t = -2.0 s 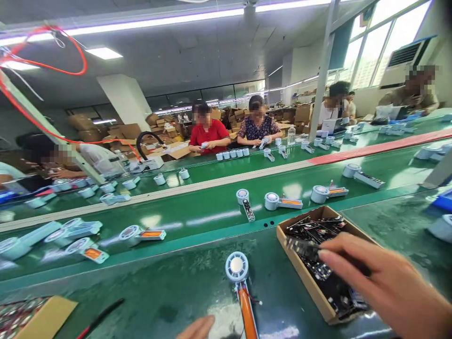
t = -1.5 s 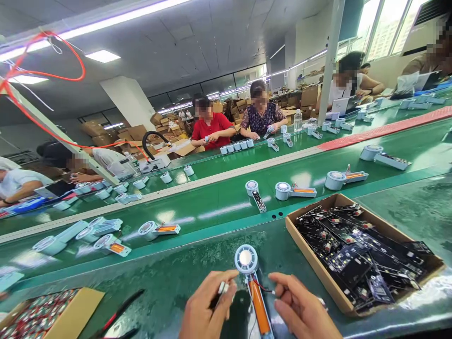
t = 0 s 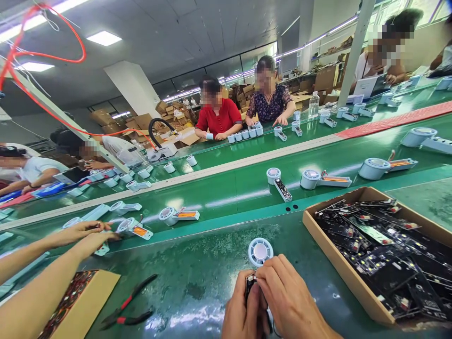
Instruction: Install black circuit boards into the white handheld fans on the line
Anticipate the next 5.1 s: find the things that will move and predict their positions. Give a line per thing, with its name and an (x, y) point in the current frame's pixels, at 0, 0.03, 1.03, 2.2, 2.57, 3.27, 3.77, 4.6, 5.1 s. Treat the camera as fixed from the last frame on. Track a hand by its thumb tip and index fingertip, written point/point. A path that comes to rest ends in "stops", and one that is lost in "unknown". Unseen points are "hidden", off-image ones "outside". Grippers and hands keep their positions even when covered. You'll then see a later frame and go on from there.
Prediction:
left hand: (260, 280)/(264, 283) (261, 280)/(264, 283) (262, 283)/(266, 283) (258, 286)/(259, 271) (258, 286)/(258, 271) unknown

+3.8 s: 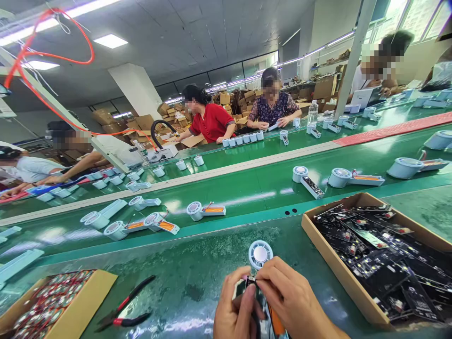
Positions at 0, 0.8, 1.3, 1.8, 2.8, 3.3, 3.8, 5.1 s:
white handheld fan: (264, 268) (264, 268) (264, 268) (264, 268) (264, 268) (264, 268) (266, 283) (263, 273)
black circuit board: (246, 294) (248, 297) (247, 297) (252, 297) (250, 304) (249, 304) (248, 300) (251, 300)
left hand: (254, 283)/(248, 272) (257, 287)/(256, 273) (256, 286)/(257, 272) (253, 282)/(253, 275) (255, 294)/(260, 275) (254, 285)/(255, 271) (251, 283)/(252, 272) (252, 292)/(255, 269)
right hand: (263, 278)/(258, 288) (262, 281)/(259, 292) (263, 287)/(254, 294) (268, 281)/(259, 288) (265, 279)/(264, 295) (277, 306)/(260, 299) (277, 279)/(272, 286) (266, 279)/(265, 294)

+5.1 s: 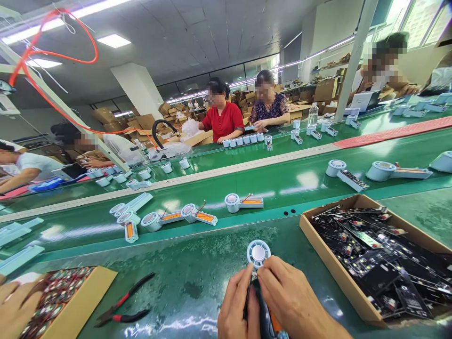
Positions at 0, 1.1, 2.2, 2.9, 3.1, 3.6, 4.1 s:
white handheld fan: (261, 271) (265, 282) (273, 280) stops
black circuit board: (249, 297) (246, 290) (287, 269) (289, 269) (290, 275) (293, 283) (286, 281)
left hand: (250, 289)/(253, 267) (238, 302)/(245, 265) (267, 273)/(262, 245) (269, 277)/(267, 247) (268, 274)/(267, 248) (266, 273)/(260, 242) (264, 276)/(259, 242)
right hand: (264, 276)/(262, 292) (268, 280)/(250, 267) (293, 261)/(285, 260) (295, 271)/(297, 272) (309, 284)/(299, 279) (287, 289)/(275, 271) (279, 284)/(276, 272)

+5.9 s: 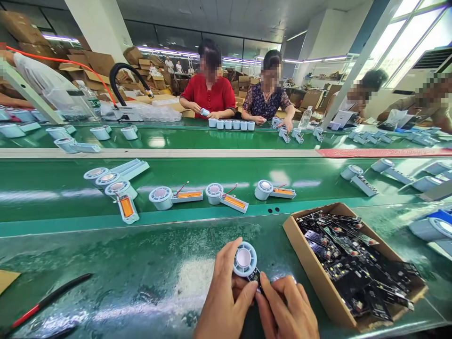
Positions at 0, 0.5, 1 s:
black circuit board: (258, 283) (273, 300) (270, 297)
right hand: (263, 294)/(261, 277) (291, 309)/(277, 289) (280, 311)/(269, 298)

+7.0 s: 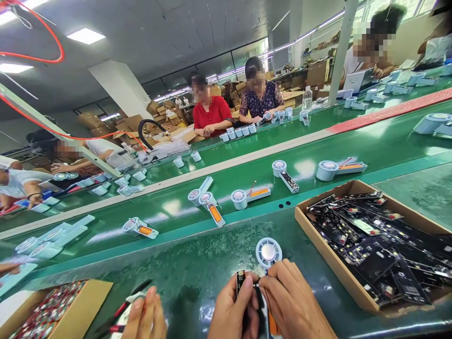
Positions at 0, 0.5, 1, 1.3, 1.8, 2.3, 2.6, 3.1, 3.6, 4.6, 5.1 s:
white handheld fan: (270, 268) (270, 268) (270, 268) (271, 283) (270, 277) stops
black circuit board: (242, 290) (250, 297) (257, 308) (251, 296) (251, 294) (251, 286) (253, 290) (254, 290) (256, 288) (256, 297) (253, 303)
right hand: (270, 283)/(260, 291) (268, 287)/(259, 293) (268, 288)/(261, 300) (279, 293)/(265, 283) (279, 287)/(269, 293) (269, 273)/(260, 281) (267, 274)/(262, 287) (268, 274)/(261, 287) (269, 278)/(267, 291) (289, 299)/(276, 304) (276, 272)/(273, 275)

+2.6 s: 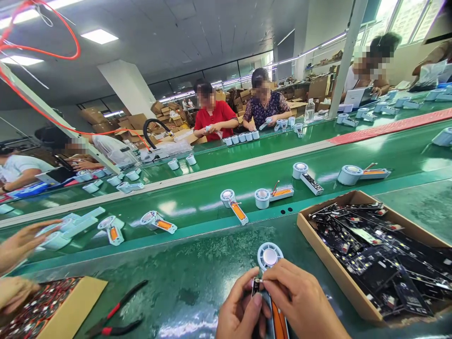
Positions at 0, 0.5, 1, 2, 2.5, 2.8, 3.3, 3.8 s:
black circuit board: (256, 294) (257, 294) (258, 293) (258, 301) (255, 307) (258, 308) (263, 305) (265, 305)
left hand: (260, 296)/(259, 271) (260, 296)/(261, 275) (261, 295)/(260, 275) (261, 287)/(260, 271) (264, 304)/(263, 281) (264, 300)/(264, 277) stops
right hand: (270, 279)/(265, 292) (271, 279)/(264, 292) (272, 283)/(269, 296) (292, 305)/(279, 309) (279, 277)/(276, 280) (281, 286)/(270, 292) stops

